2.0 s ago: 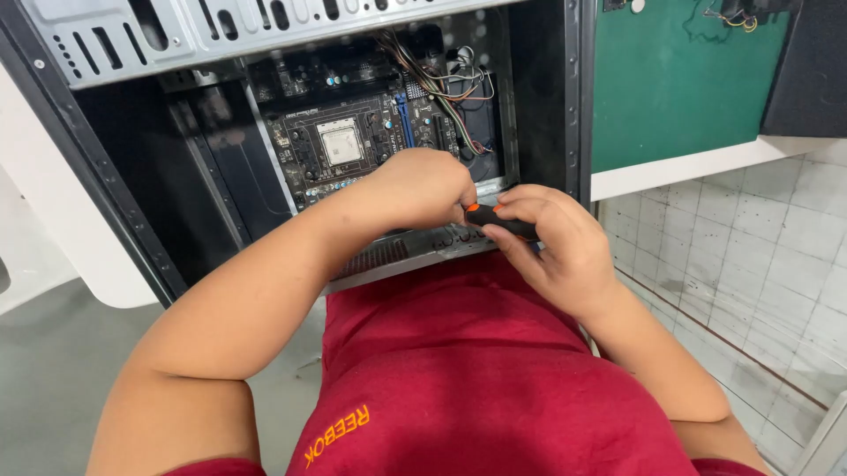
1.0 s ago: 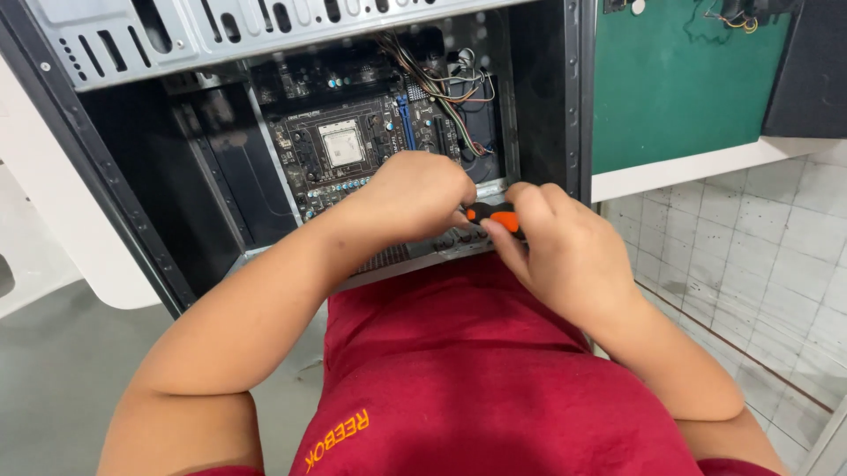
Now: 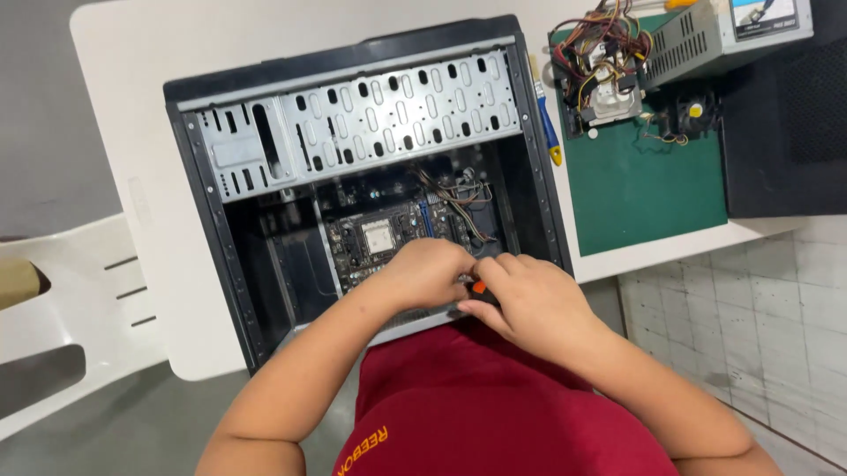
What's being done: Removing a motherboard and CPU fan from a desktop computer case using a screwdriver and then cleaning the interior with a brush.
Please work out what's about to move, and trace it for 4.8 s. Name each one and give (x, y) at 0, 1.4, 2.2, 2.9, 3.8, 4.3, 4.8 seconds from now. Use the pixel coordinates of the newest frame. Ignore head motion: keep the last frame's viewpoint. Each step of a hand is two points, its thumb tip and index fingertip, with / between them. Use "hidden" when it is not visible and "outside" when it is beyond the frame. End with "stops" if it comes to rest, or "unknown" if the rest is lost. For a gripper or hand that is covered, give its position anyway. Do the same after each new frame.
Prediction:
black and orange screwdriver: (476, 286) (471, 263) (463, 256) (471, 260) (473, 264) (497, 257) (558, 248)
left hand: (466, 298)/(467, 286) (482, 284)/(475, 275) (474, 283)/(459, 272) (475, 285)/(465, 259) (471, 281)/(464, 263) (488, 282)/(479, 256) (459, 209)/(460, 251)
right hand: (469, 307)/(479, 279) (491, 275)/(475, 273) (511, 270)/(471, 266) (478, 275)/(471, 253) (470, 279)/(473, 248) (497, 270)/(505, 238) (577, 256)/(613, 223)

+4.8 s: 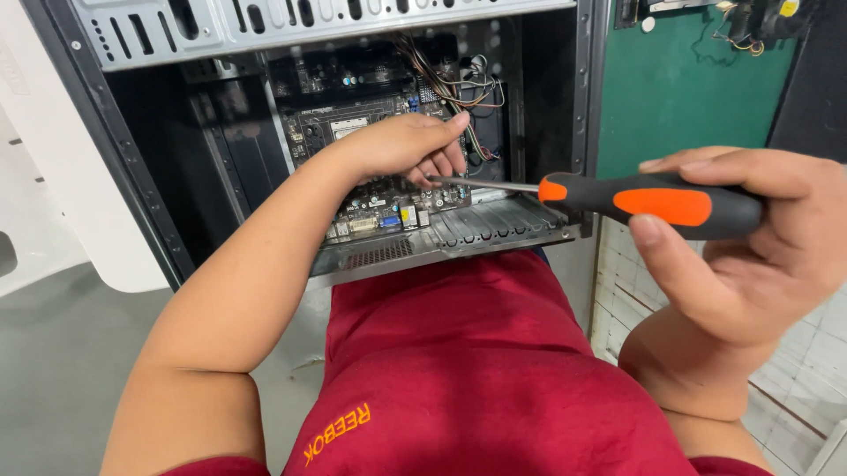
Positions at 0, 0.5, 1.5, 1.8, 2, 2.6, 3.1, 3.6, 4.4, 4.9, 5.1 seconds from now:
black and orange screwdriver: (609, 197) (621, 191) (337, 215) (304, 205) (301, 195) (302, 189) (304, 184) (282, 208) (286, 211) (292, 209) (292, 206)
left hand: (468, 116)/(461, 172) (466, 120)/(437, 163) (319, 232)/(332, 204) (309, 228)/(302, 221) (307, 218)/(298, 222) (306, 217)/(289, 232) (310, 214)/(297, 224) (288, 230)/(285, 227) (294, 228)/(292, 228) (309, 221)/(302, 221) (306, 220)/(295, 225)
right hand: (635, 214)/(703, 173) (656, 212)/(727, 179) (317, 232)/(311, 197) (278, 222)/(268, 187) (276, 215)/(264, 178) (278, 207)/(268, 171) (279, 205)/(265, 167) (261, 244)/(265, 208) (278, 230)/(285, 208) (282, 227)/(287, 203) (286, 222)/(285, 202)

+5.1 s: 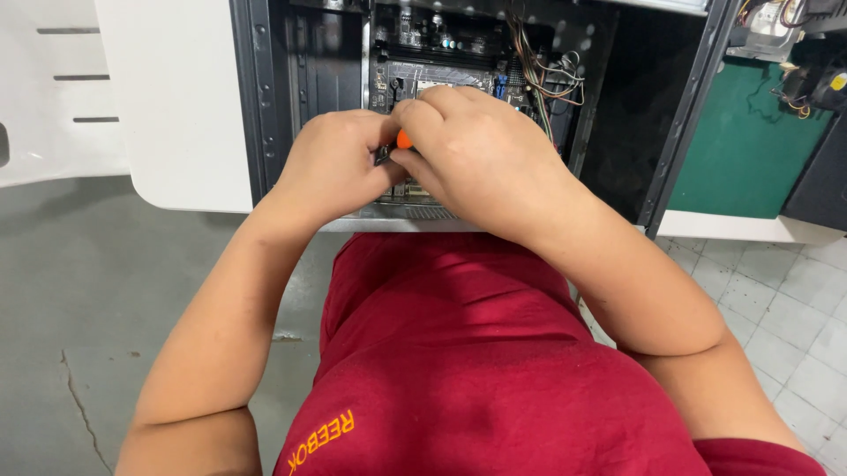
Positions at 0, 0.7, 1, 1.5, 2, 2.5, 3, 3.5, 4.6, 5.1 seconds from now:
black and orange screwdriver: (401, 140) (387, 149) (380, 153) (373, 159) (375, 167) (393, 165) (387, 162) (383, 159) (620, 168) (695, 135)
left hand: (399, 162)/(386, 164) (374, 173)/(365, 171) (365, 176)/(360, 154) (375, 175)/(371, 151) (384, 170)/(371, 171) (373, 169)/(374, 158) (388, 173)/(373, 152) (379, 166)/(378, 162) (338, 66)/(379, 91) (478, 35)/(459, 84)
right hand: (403, 151)/(409, 129) (411, 168)/(397, 178) (381, 185)/(397, 150) (385, 174)/(402, 147) (406, 172)/(391, 159) (390, 185)/(389, 147) (407, 173)/(399, 151) (410, 165)/(379, 145) (671, 216)/(736, 125) (763, 157)/(824, 100)

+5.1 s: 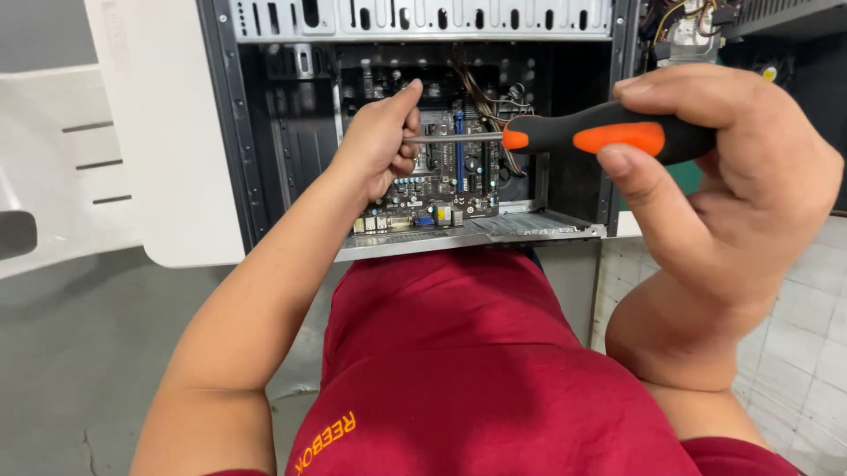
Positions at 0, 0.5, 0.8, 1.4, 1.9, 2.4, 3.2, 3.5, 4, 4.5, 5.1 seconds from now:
black and orange screwdriver: (562, 134) (568, 114) (572, 98) (529, 78) (516, 71) (518, 87) (506, 86) (502, 84) (494, 77) (510, 83) (511, 66)
left hand: (418, 82)/(408, 124) (426, 72)/(425, 102) (494, 59)/(489, 85) (505, 93)/(487, 111) (488, 92)/(481, 103) (491, 97)/(469, 111) (487, 102)/(489, 99) (514, 101)/(494, 105) (506, 99)/(492, 101) (516, 97)/(511, 84) (512, 100)/(503, 69)
right hand: (611, 142)/(646, 94) (595, 129)/(609, 101) (581, 98)/(593, 75) (531, 76)/(541, 52) (525, 72)/(532, 47) (536, 95)/(528, 78) (514, 94)/(532, 70) (567, 92)/(535, 82) (538, 68)/(518, 72) (517, 73)/(508, 46) (510, 79)/(527, 21)

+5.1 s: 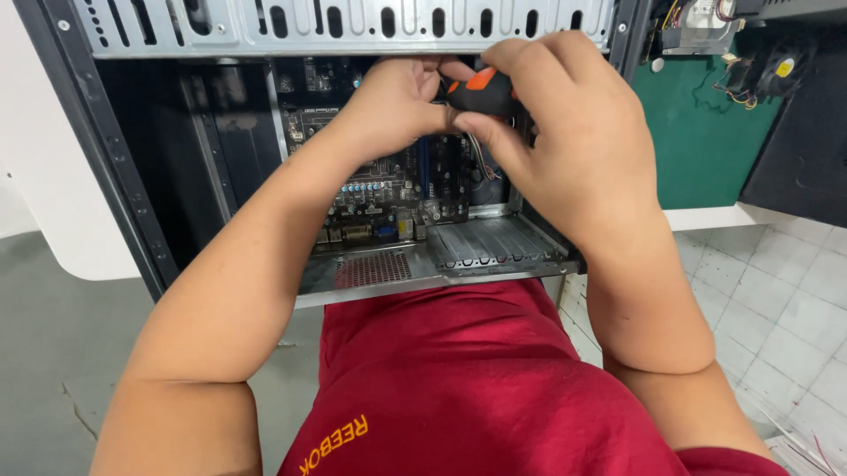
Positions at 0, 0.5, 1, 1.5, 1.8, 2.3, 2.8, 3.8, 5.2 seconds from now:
black and orange screwdriver: (476, 91) (478, 86) (484, 84) (494, 87) (527, 112) (569, 186) (562, 266) (291, 179) (273, 90)
left hand: (479, 123)/(470, 80) (471, 113)/(481, 47) (466, 114)/(495, 74) (484, 118)/(491, 88) (440, 107)/(448, 98) (451, 74)/(422, 130) (261, 104)/(289, 110) (222, 106)/(243, 127) (286, 120)/(284, 131)
right hand: (471, 122)/(494, 55) (521, 117)/(479, 73) (466, 112)/(479, 37) (478, 96)/(504, 65) (517, 107)/(547, 81) (579, 181)/(631, 130) (639, 275)/(735, 227) (276, 171)/(278, 124) (238, 112)/(232, 75)

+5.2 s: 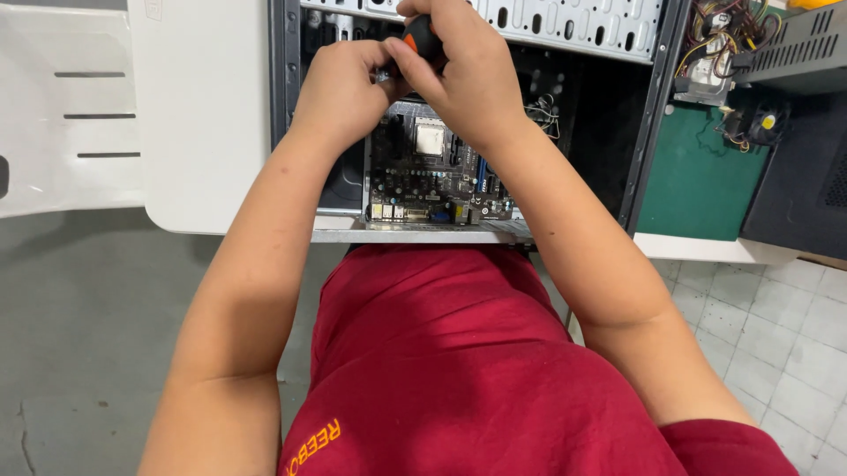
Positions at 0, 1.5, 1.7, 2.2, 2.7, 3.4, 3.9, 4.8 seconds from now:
black and orange screwdriver: (418, 41) (407, 39) (406, 40) (407, 39) (394, 51) (411, 59) (396, 59) (405, 59)
left hand: (410, 75)/(403, 86) (396, 79)/(392, 88) (400, 76)/(390, 88) (398, 73)/(402, 81) (382, 75)/(375, 72) (389, 77)/(403, 57) (385, 81)/(376, 76) (393, 84)/(408, 78)
right hand: (398, 45)/(408, 13) (385, 42)/(411, 33) (386, 44)/(413, 32) (385, 42)/(409, 22) (386, 63)/(395, 32) (383, 68)/(393, 7) (381, 79)/(407, 50) (434, 83)/(409, 51)

